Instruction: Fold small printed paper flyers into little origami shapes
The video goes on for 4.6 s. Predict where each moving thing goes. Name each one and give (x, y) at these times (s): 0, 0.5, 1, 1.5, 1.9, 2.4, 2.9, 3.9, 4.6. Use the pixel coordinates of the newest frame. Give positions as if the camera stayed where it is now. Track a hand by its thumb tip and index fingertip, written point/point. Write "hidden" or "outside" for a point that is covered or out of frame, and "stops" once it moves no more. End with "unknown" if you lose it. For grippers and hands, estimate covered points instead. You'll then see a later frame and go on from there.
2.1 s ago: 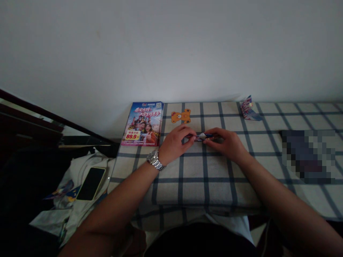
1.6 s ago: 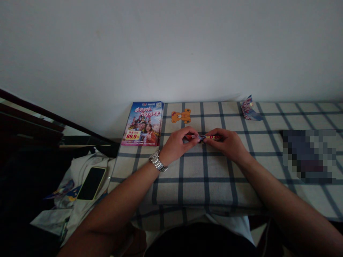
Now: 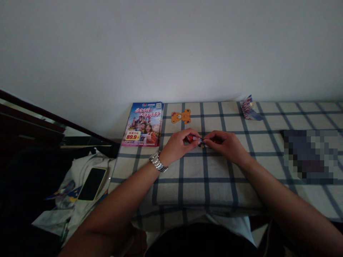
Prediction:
right hand: (204, 142)/(204, 142) (204, 142)/(203, 138) (206, 139)/(206, 137) (207, 138)/(207, 137) (208, 136)/(207, 139) (205, 145)/(204, 139) (207, 139)/(206, 136) stops

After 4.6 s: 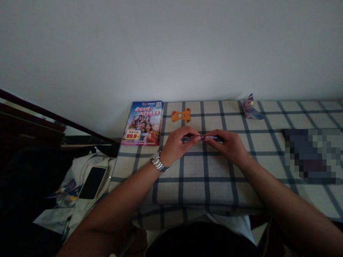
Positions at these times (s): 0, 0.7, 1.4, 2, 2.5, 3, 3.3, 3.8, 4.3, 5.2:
left hand: (201, 138)/(199, 138) (200, 139)/(200, 141) (200, 140)/(200, 141) (198, 139)/(198, 140) (201, 139)/(199, 141) (201, 140)/(200, 141) (202, 141)/(200, 141) (201, 142)/(200, 144) (197, 133)/(194, 136) (203, 146)/(204, 138)
right hand: (205, 140)/(204, 138) (204, 142)/(202, 140) (205, 141)/(204, 141) (206, 140)/(205, 138) (206, 141)/(203, 138) (206, 140)/(204, 139) (206, 140)/(204, 139) (205, 142)/(204, 143) (207, 136)/(205, 136) (208, 134)/(209, 138)

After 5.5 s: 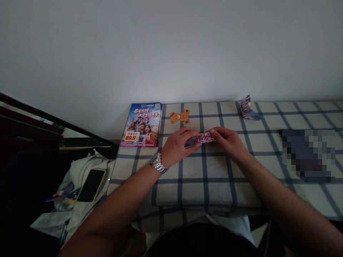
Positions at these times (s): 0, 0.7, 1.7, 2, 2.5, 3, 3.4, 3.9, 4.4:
left hand: (200, 143)/(201, 137) (199, 143)/(203, 136) (196, 137)/(194, 126) (197, 137)/(195, 133) (202, 139)/(196, 135) stops
right hand: (210, 132)/(206, 138) (204, 141)/(203, 138) (204, 141)/(201, 138) (205, 139)/(203, 134) (202, 144)/(200, 136) (203, 142)/(201, 136) (202, 143)/(201, 136) (201, 145)/(199, 133) (201, 145)/(200, 129)

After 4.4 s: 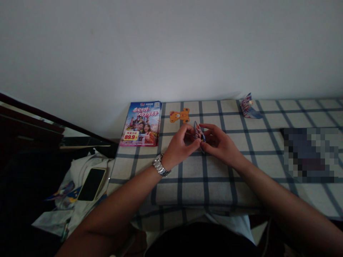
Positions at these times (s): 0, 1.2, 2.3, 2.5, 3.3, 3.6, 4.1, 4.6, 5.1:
left hand: (202, 140)/(195, 136) (202, 139)/(194, 137) (201, 136)/(199, 133) (201, 136)/(198, 133) (200, 136)/(198, 133) (201, 136)/(194, 131) (201, 137)/(197, 132) (200, 135)/(198, 121) (201, 136)/(197, 131)
right hand: (200, 144)/(200, 128) (201, 142)/(200, 130) (205, 139)/(202, 132) (204, 138)/(203, 132) (205, 138)/(203, 133) (203, 139)/(203, 132) (206, 137)/(205, 133) stops

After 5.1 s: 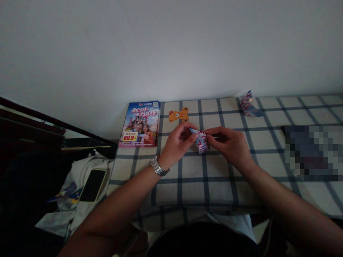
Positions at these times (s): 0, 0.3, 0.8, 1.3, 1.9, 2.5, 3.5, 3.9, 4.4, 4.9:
folded printed paper boat: (201, 141) (201, 141) (201, 141) (195, 137) (197, 135) (199, 133) (195, 130) (197, 132) (198, 132) (196, 130)
left hand: (200, 135)/(197, 131) (202, 137)/(197, 132) (200, 135)/(197, 131) (189, 128)/(190, 121) (193, 130)/(190, 119) (193, 131)/(193, 122) (194, 133)/(190, 121) (196, 139)/(199, 129) (198, 141)/(202, 131) (185, 125)/(182, 118)
right hand: (205, 138)/(204, 134) (205, 138)/(205, 136) (205, 138)/(205, 136) (203, 142)/(201, 130) (205, 138)/(203, 130) (208, 134)/(206, 127) (208, 136)/(206, 128) (204, 141)/(202, 135) stops

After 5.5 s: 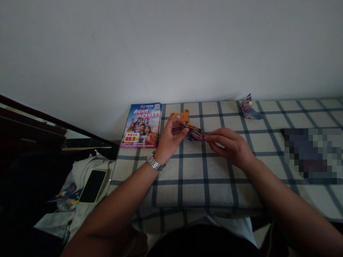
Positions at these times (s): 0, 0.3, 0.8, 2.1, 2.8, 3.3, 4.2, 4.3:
folded printed paper boat: (194, 133) (194, 132) (194, 130) (197, 131) (192, 128) (193, 128) (185, 116) (185, 116)
folded printed paper boat: (249, 109) (249, 109) (249, 109) (249, 109) (249, 109) (249, 110) (209, 123) (204, 127)
left hand: (190, 130)/(183, 124) (188, 129)/(182, 124) (188, 129)/(183, 124) (188, 132)/(187, 127) (186, 132)/(185, 125) (188, 133)/(189, 127) (179, 123)/(178, 121) (179, 122)/(178, 120)
right hand: (210, 144)/(203, 141) (211, 142)/(205, 139) (215, 135)/(210, 134) (217, 132)/(211, 128) (248, 113)/(256, 104) (249, 115)/(253, 112) (219, 129)/(217, 126) (215, 133)/(213, 131)

